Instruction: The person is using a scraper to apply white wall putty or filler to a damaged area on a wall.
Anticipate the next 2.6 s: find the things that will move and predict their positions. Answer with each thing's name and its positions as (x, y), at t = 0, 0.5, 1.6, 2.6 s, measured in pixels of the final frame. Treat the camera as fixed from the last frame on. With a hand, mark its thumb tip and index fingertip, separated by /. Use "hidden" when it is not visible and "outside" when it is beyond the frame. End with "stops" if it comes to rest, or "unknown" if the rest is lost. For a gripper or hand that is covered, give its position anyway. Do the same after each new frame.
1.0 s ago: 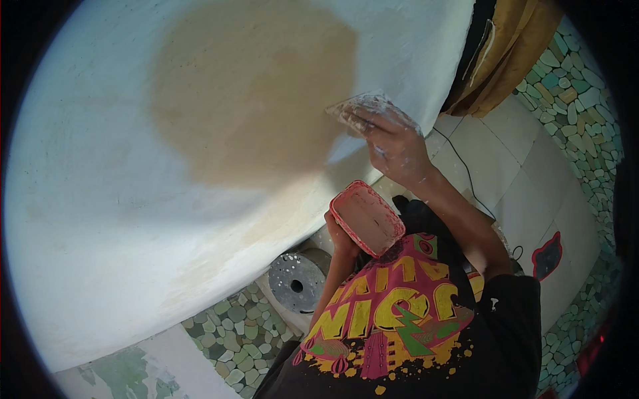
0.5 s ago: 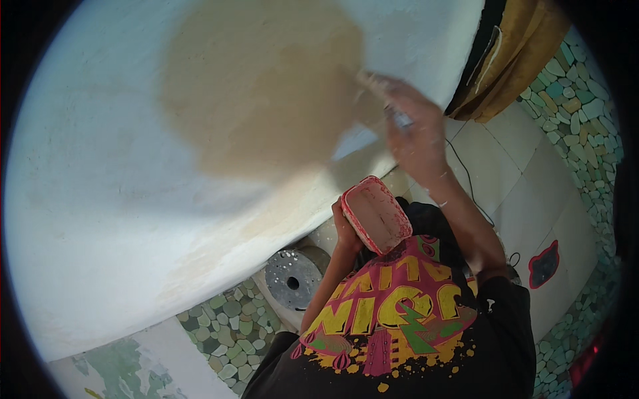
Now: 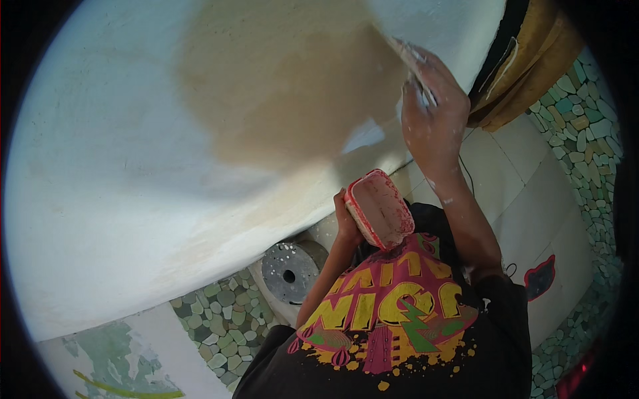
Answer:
putty-covered scraper: (412, 66) (399, 67) (347, 95) (473, 71)
right hand: (401, 90)/(386, 50) (399, 99)/(385, 61) (356, 137)/(324, 100) (469, 81)/(467, 66)

